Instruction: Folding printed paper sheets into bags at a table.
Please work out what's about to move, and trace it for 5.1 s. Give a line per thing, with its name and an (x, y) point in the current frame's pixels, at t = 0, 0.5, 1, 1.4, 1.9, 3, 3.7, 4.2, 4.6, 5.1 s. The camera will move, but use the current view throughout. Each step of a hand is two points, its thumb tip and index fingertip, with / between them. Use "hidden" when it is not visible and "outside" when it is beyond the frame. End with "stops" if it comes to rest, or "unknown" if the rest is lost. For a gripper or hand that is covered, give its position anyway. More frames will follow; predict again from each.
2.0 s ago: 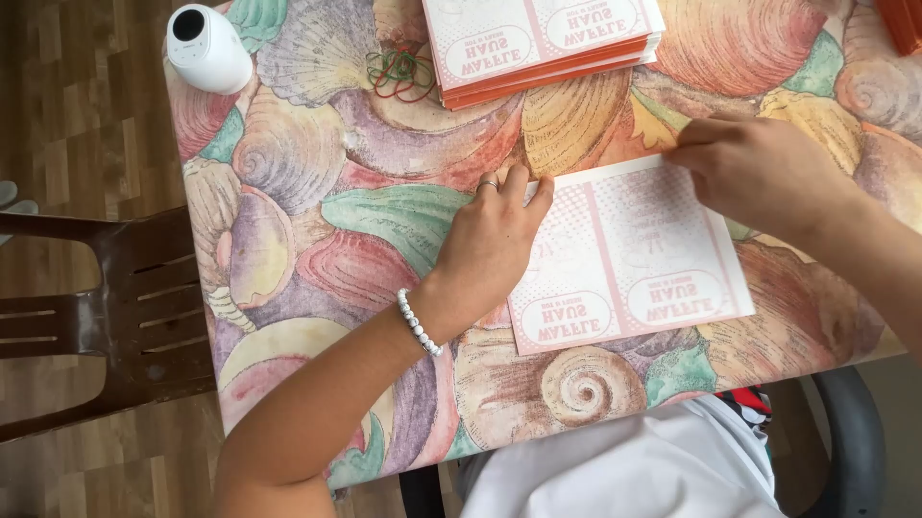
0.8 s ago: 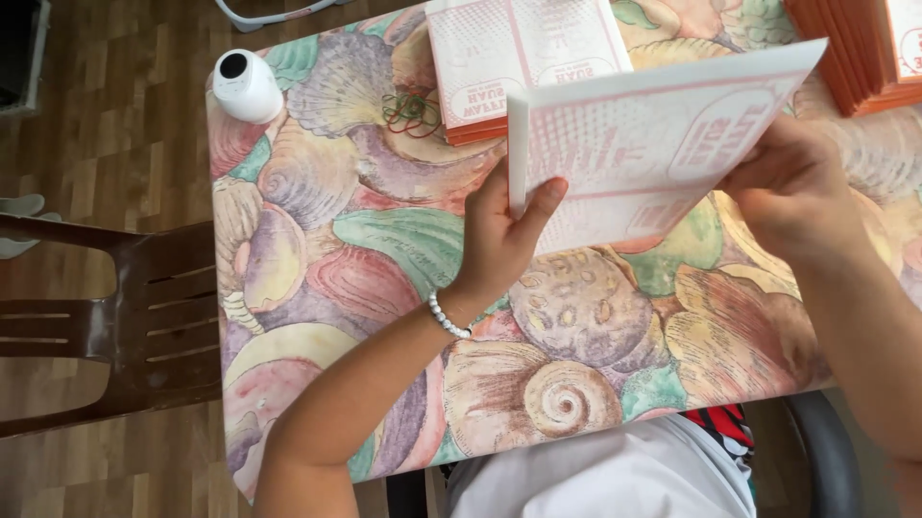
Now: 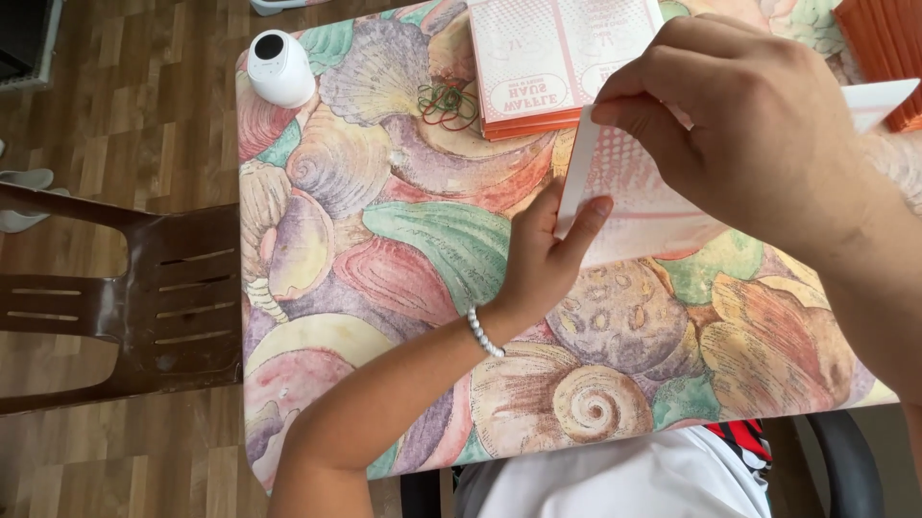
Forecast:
printed Waffle Haus paper sheet: (655, 194) (626, 294) (623, 293) (626, 293) (627, 295) (628, 299) (633, 298) (634, 300) (631, 301) (625, 299)
left hand: (604, 207)/(603, 204) (532, 231)/(517, 208) (547, 245)/(536, 215) (547, 245)/(533, 202) (547, 244)/(535, 214) (538, 239)/(566, 206) (552, 239)/(576, 208) (556, 240)/(595, 208) (553, 244)/(586, 211) (545, 227)/(562, 224)
right hand: (620, 88)/(616, 105) (547, 198)/(544, 190) (549, 205)/(545, 197) (548, 214)/(550, 209) (580, 225)/(575, 223) (654, 217)/(622, 214) (678, 224)/(632, 213) (673, 224)/(612, 212) (736, 211)/(705, 236) (678, 220)/(661, 221)

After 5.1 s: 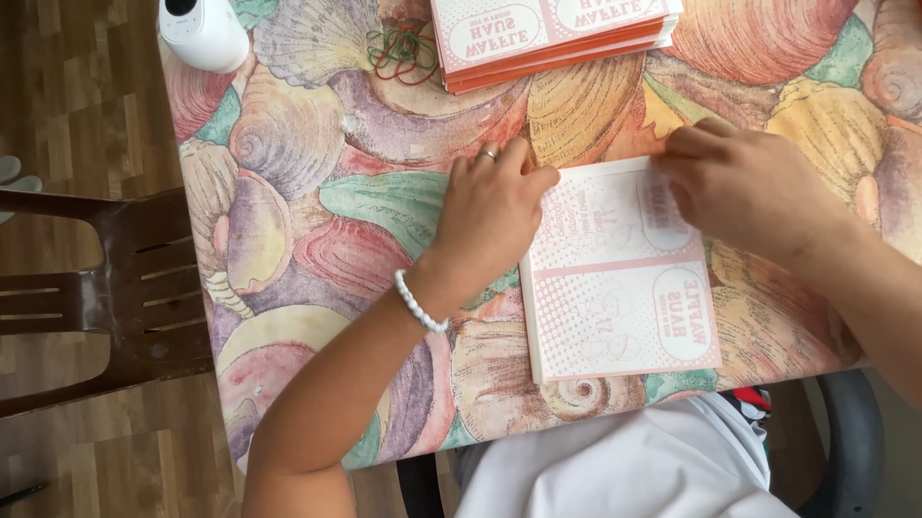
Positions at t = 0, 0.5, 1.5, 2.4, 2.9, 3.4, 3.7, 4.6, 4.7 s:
printed Waffle Haus paper sheet: (617, 268) (620, 252) (660, 181) (626, 218) (678, 188) (670, 194) (662, 208) (634, 195) (644, 184)
left hand: (524, 194)/(543, 188) (558, 164)/(553, 167) (554, 157)/(559, 141) (634, 189)/(635, 174) (618, 202)/(619, 164) (603, 197)/(615, 166) (598, 189)/(611, 165) (582, 177)/(590, 158) (588, 189)/(596, 165)
right hand: (676, 173)/(658, 175) (695, 140)/(693, 76) (713, 151)/(725, 137) (629, 216)/(606, 55) (684, 177)/(711, 141) (673, 182)/(717, 156) (737, 166)/(750, 116) (695, 178)/(736, 147) (682, 189)/(718, 179)

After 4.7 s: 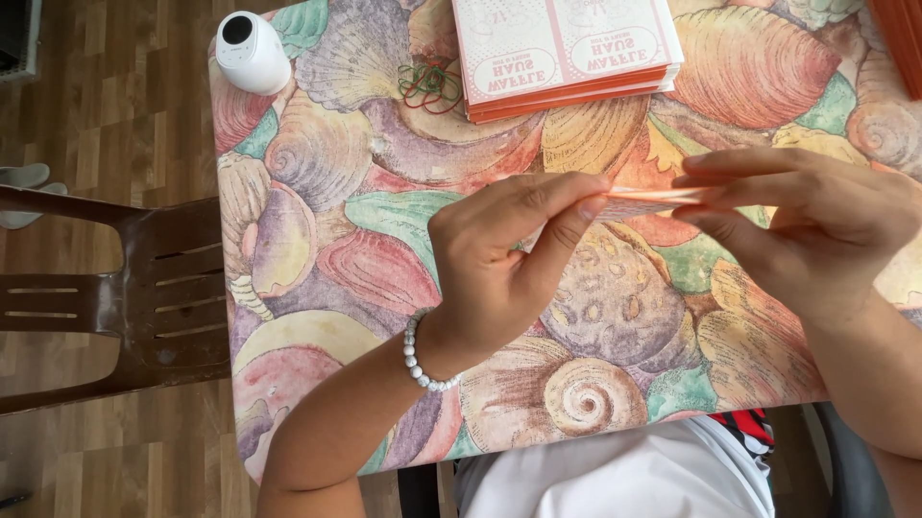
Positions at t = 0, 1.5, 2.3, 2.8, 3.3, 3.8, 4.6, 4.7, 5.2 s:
printed Waffle Haus paper sheet: (641, 201) (630, 191) (626, 227) (645, 202) (655, 204) stops
left hand: (593, 201)/(600, 181) (577, 187)/(578, 173) (557, 171)/(554, 158) (554, 183)/(553, 177) (591, 240)/(610, 194) (592, 250)/(613, 191) (594, 252)/(612, 191) (596, 251)/(613, 191) (599, 250)/(612, 184)
right hand: (675, 209)/(707, 202) (718, 194)/(731, 185) (585, 198)/(603, 165) (591, 229)/(599, 238) (632, 265)/(620, 254) (718, 259)/(690, 245) (682, 169)/(666, 162) (720, 158)/(712, 152) (693, 272)/(674, 251)

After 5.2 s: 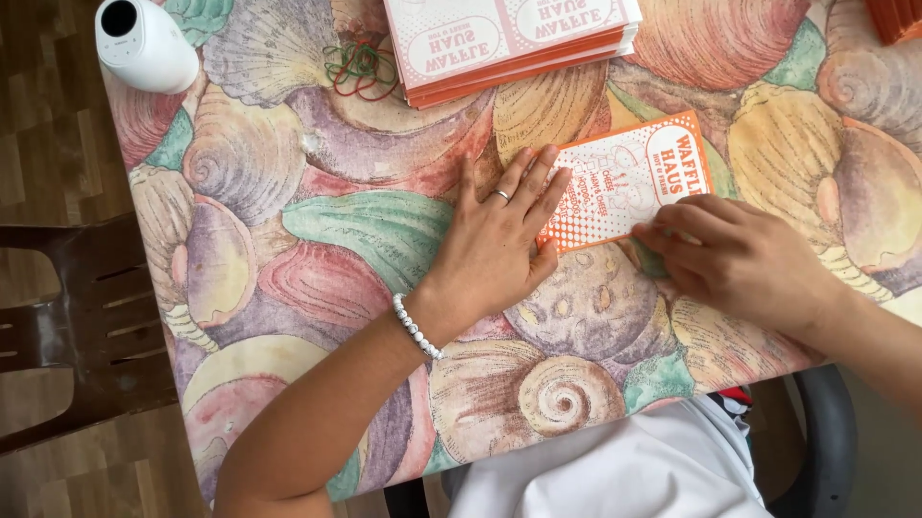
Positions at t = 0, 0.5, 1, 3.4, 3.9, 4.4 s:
printed Waffle Haus paper sheet: (617, 184) (614, 188) (620, 191) outside outside outside
right hand: (659, 257)/(638, 237) (709, 222)/(712, 235) (665, 153)/(658, 142) (920, 119)/outside outside outside

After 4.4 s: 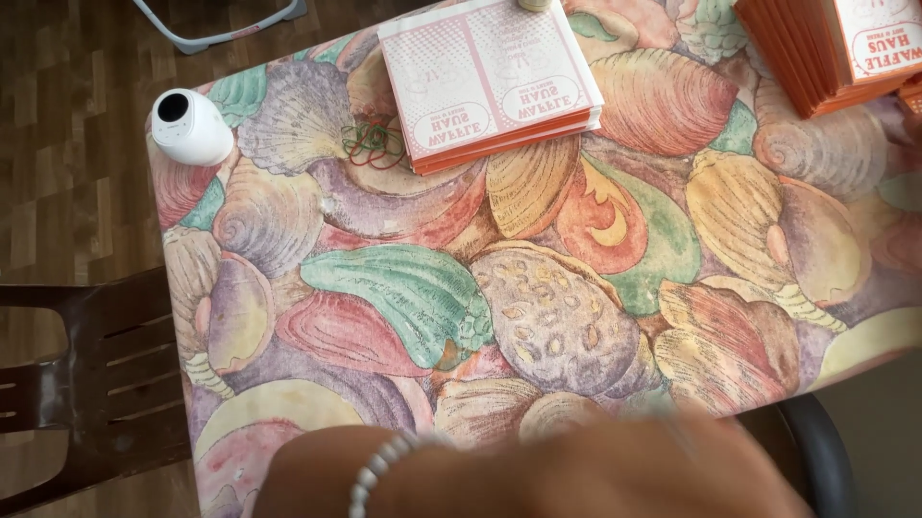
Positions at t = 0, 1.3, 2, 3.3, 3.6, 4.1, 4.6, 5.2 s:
printed Waffle Haus paper sheet: (488, 72) (492, 63) (492, 60) (505, 68) (493, 74) (481, 99) (488, 88) (585, 116)
small beige paperweight: (534, 3) (534, 3) (534, 3) (534, 3) (534, 3) (525, 39) (528, 28) (534, 11)
left hand: outside (440, 126)/(411, 113) (435, 125)/(387, 96) (454, 146)/(465, 117) (447, 148)/(460, 129) (348, 79)/(376, 134) (386, 101)/(397, 120) (467, 142)/(467, 132)
right hand: (844, 98)/(865, 84) (479, 100)/(489, 104) (471, 112)/(477, 111) (491, 98)/(477, 55) (481, 121)/(460, 105) (506, 41)/(538, 36) outside (631, 121)/(651, 94)

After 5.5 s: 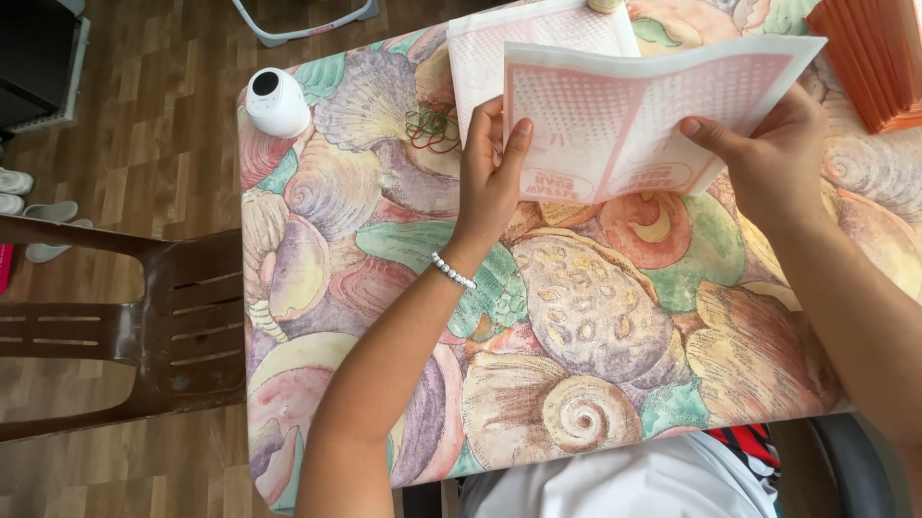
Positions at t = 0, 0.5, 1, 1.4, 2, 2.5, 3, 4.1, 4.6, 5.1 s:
printed Waffle Haus paper sheet: (641, 118) (638, 124) (633, 129) (635, 128) (625, 119) (626, 117) (620, 113) (608, 121) (602, 216) (625, 265)
left hand: (527, 125)/(524, 104) (518, 131)/(521, 155) (512, 133)/(519, 141) (540, 140)/(544, 126) (524, 129)/(526, 137) (526, 134)/(533, 141) (518, 135)/(520, 134) (509, 140)/(513, 156) (528, 235)/(511, 264) (522, 204)/(527, 188)
right hand: (686, 125)/(714, 94) (682, 136)/(721, 98) (686, 131)/(713, 111) (690, 127)/(709, 105) (685, 135)/(711, 108) (680, 142)/(700, 106) (676, 137)/(690, 117) (629, 112)/(655, 19) (622, 123)/(628, 134) (590, 192)/(578, 191)

